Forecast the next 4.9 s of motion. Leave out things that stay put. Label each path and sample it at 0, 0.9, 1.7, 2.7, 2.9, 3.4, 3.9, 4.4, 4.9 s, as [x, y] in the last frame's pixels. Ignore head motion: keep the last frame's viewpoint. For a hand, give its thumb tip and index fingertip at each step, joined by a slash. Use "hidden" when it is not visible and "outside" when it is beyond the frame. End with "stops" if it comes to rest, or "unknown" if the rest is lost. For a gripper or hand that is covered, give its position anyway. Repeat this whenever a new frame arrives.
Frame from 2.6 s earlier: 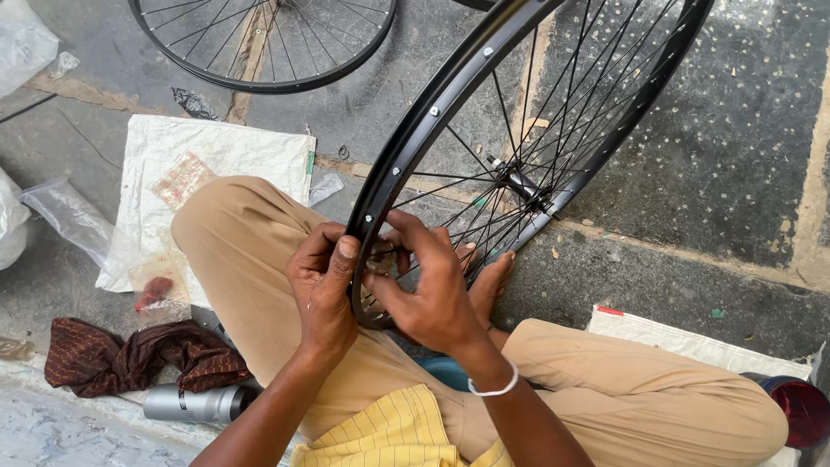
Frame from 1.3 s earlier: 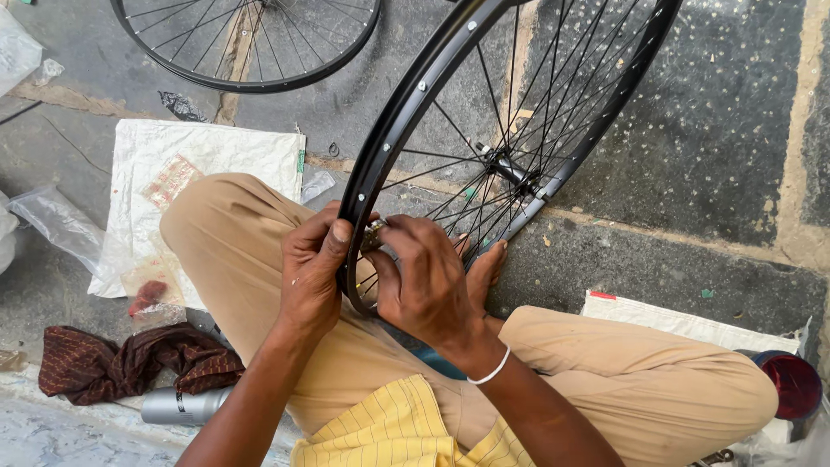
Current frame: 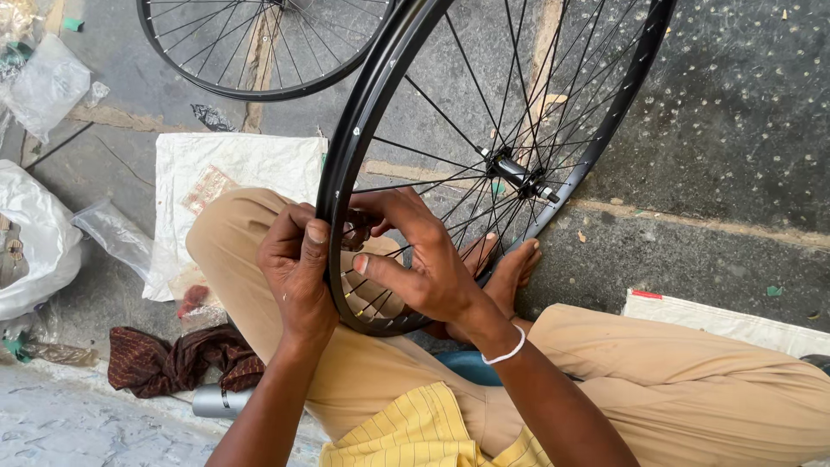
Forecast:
black spoked bicycle wheel: [514, 174] [513, 172] [512, 173] [483, 164] [480, 162] [478, 162] [493, 161] [494, 159] [492, 166]
small round metal spoke wrench: [355, 228] [355, 227] [358, 227] [394, 185] [360, 227] [363, 226] [356, 229] [354, 221] [358, 229]
left hand: [315, 231]/[328, 235] [320, 225]/[324, 216] [325, 226]/[338, 210] [317, 175]/[346, 211] [319, 213]/[349, 241] [317, 223]/[336, 213] [321, 217]/[341, 214] [326, 218]/[346, 208] [325, 211]/[344, 202]
right hand: [365, 261]/[357, 214] [366, 248]/[369, 217] [369, 235]/[367, 205] [383, 212]/[405, 178] [360, 237]/[366, 199] [365, 240]/[368, 205] [361, 246]/[358, 220] [357, 235]/[367, 214] [359, 230]/[364, 219]

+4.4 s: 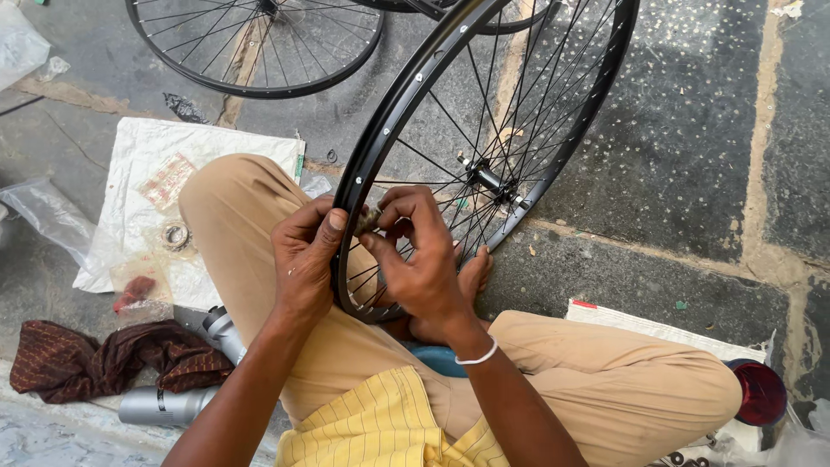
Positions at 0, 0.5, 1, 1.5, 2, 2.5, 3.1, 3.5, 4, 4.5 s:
black spoked bicycle wheel: [490, 180] [490, 185] [493, 184] [496, 180] [514, 185] [515, 184] [517, 186] [514, 186] [518, 185] [511, 184]
small round metal spoke wrench: [367, 221] [372, 227] [372, 218] [382, 217] [379, 239] [379, 237] [383, 239] [385, 237] [385, 238] [375, 229]
left hand: [343, 216]/[356, 211] [343, 209]/[356, 205] [347, 215]/[364, 214] [332, 171]/[363, 199] [349, 233]/[355, 236] [342, 232]/[348, 232] [345, 232]/[349, 217] [349, 227]/[357, 218] [352, 230]/[365, 222] [347, 225]/[358, 221]
right hand: [367, 234]/[380, 216] [370, 229]/[382, 217] [369, 235]/[380, 222] [374, 243]/[392, 224] [384, 269]/[382, 224] [377, 257]/[379, 228] [381, 241]/[390, 226] [379, 243]/[391, 230] [381, 244]/[394, 233] [377, 243]/[393, 236]

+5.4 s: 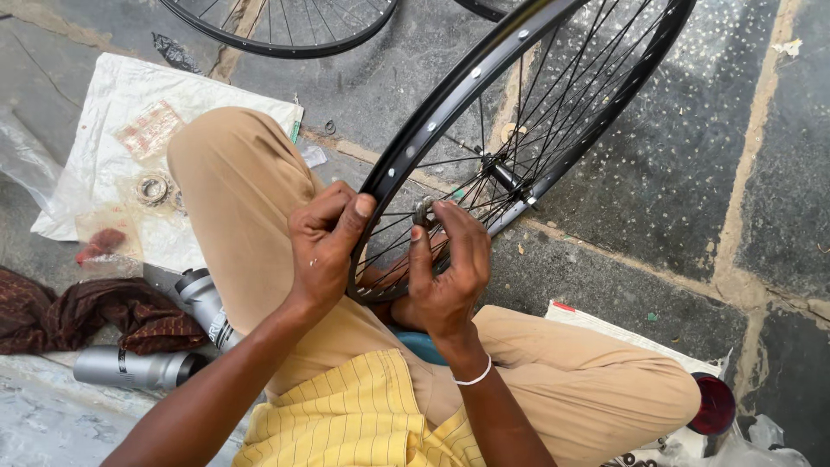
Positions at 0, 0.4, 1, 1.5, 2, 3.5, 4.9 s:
black spoked bicycle wheel: [504, 176] [496, 173] [497, 177] [508, 183] [506, 180] [509, 182] [531, 186]
small round metal spoke wrench: [424, 214] [374, 216] [375, 226] [387, 227] [386, 228] [382, 220] [396, 233]
left hand: [365, 194]/[357, 225] [347, 199]/[355, 210] [345, 214]/[355, 215] [362, 214]/[380, 212] [358, 215]/[370, 209] [355, 217]/[373, 216] [369, 206]/[379, 217]
right hand: [409, 231]/[429, 203] [379, 236]/[387, 205] [382, 233]/[383, 212] [385, 236]/[399, 225] [379, 237]/[393, 226] [377, 239]/[392, 221] [385, 251]/[402, 233]

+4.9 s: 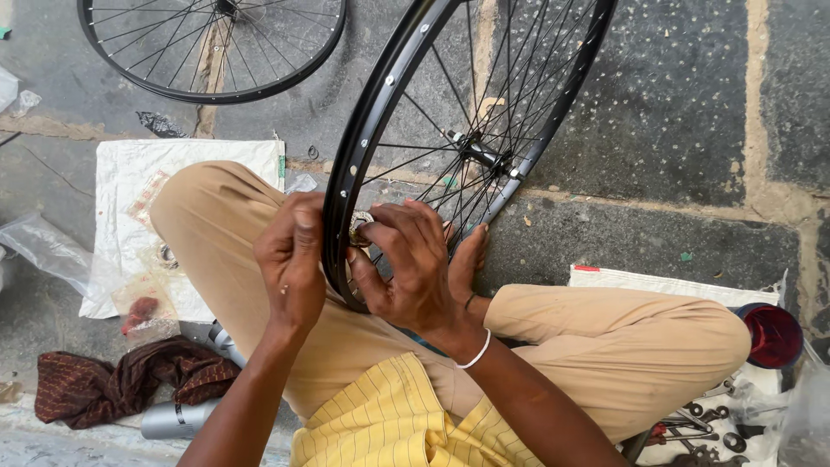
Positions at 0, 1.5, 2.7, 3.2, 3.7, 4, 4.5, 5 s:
black spoked bicycle wheel: [482, 153] [473, 156] [446, 150] [466, 157] [467, 160] [463, 163] [457, 162] [474, 157]
small round metal spoke wrench: [361, 232] [370, 190] [434, 175] [387, 194] [378, 189] [376, 199] [384, 194] [370, 210]
left hand: [320, 212]/[339, 220] [333, 183]/[343, 176] [368, 149]/[368, 180] [357, 185]/[365, 194] [347, 184]/[359, 170] [348, 191]/[369, 185] [338, 139]/[362, 172] [343, 207]/[345, 209]
right hand: [355, 252]/[365, 231] [358, 204]/[375, 190] [414, 187]/[436, 156] [390, 205]/[384, 174] [368, 205]/[388, 185] [366, 208]/[381, 202] [370, 211]/[387, 191] [377, 256]/[374, 198]

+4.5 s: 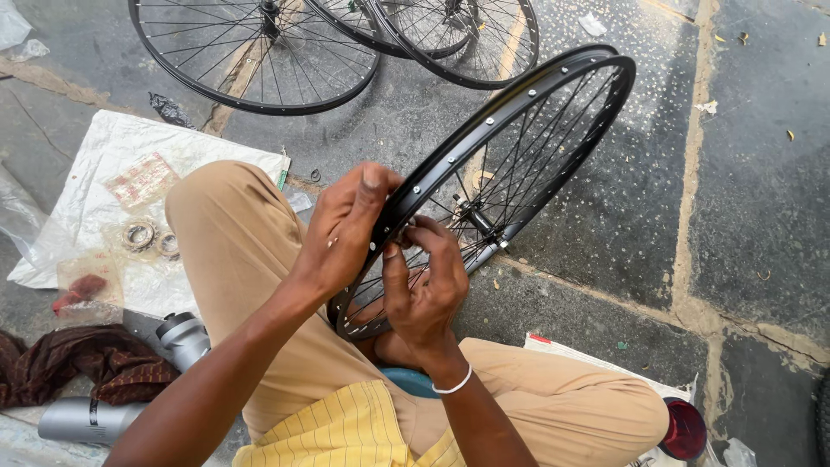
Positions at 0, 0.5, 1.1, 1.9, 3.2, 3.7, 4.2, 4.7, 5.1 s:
black spoked bicycle wheel: [479, 221] [487, 219] [489, 225] [500, 228] [475, 220] [478, 218] [487, 220] [483, 216] [482, 224]
small round metal spoke wrench: [406, 233] [387, 244] [389, 250] [402, 246] [416, 247] [387, 253] [398, 258] [394, 249] [398, 258]
left hand: [385, 179]/[390, 210] [368, 237]/[364, 239] [356, 232]/[352, 234] [373, 240]/[375, 235] [407, 192]/[383, 219] [368, 238]/[369, 248] [378, 244]/[384, 231] [384, 253]/[396, 247] [378, 248]/[390, 239]
right hand: [390, 245]/[409, 231] [387, 287]/[391, 235] [384, 266]/[392, 237] [393, 268]/[402, 241] [405, 263]/[430, 249] [386, 283]/[390, 241] [392, 263]/[409, 250] stops

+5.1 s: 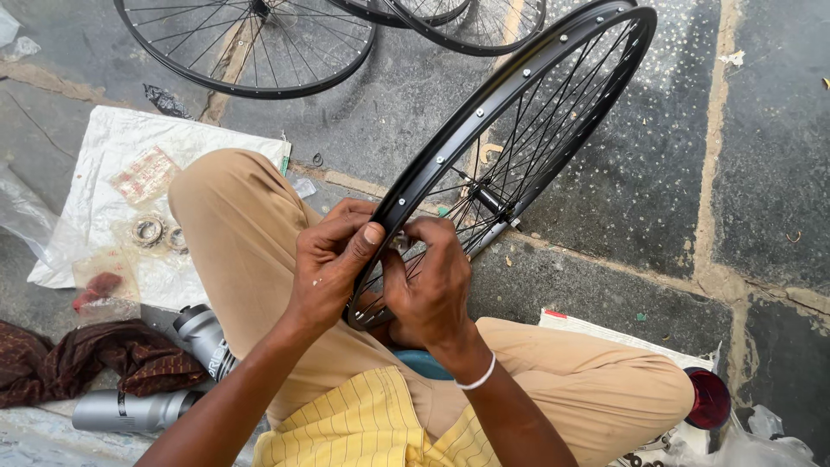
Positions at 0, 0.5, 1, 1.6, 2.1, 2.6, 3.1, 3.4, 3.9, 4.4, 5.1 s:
black spoked bicycle wheel: [489, 201] [497, 198] [506, 203] [494, 202] [491, 201] [496, 194] [488, 191] stops
small round metal spoke wrench: [401, 241] [426, 224] [392, 225] [393, 230] [402, 227] [449, 213] [401, 225] [410, 227] [401, 222] [431, 209] [391, 213]
left hand: [378, 231]/[391, 221] [385, 209]/[378, 226] [370, 216]/[366, 215] [373, 213]/[375, 213] [377, 216]/[384, 216] [394, 201]/[369, 236] [374, 211]/[378, 210] [391, 213]/[401, 205] [377, 209]/[381, 217] [391, 190]/[376, 219] [363, 210]/[362, 215]
right hand: [391, 248]/[408, 234] [408, 244]/[427, 226] [387, 254]/[383, 212] [387, 234]/[408, 231] [388, 237]/[407, 215] [433, 229]/[450, 199] [397, 228]/[406, 209] [400, 234]/[417, 224] [387, 228]/[407, 211] [421, 228]/[440, 203] [392, 245]/[398, 212]

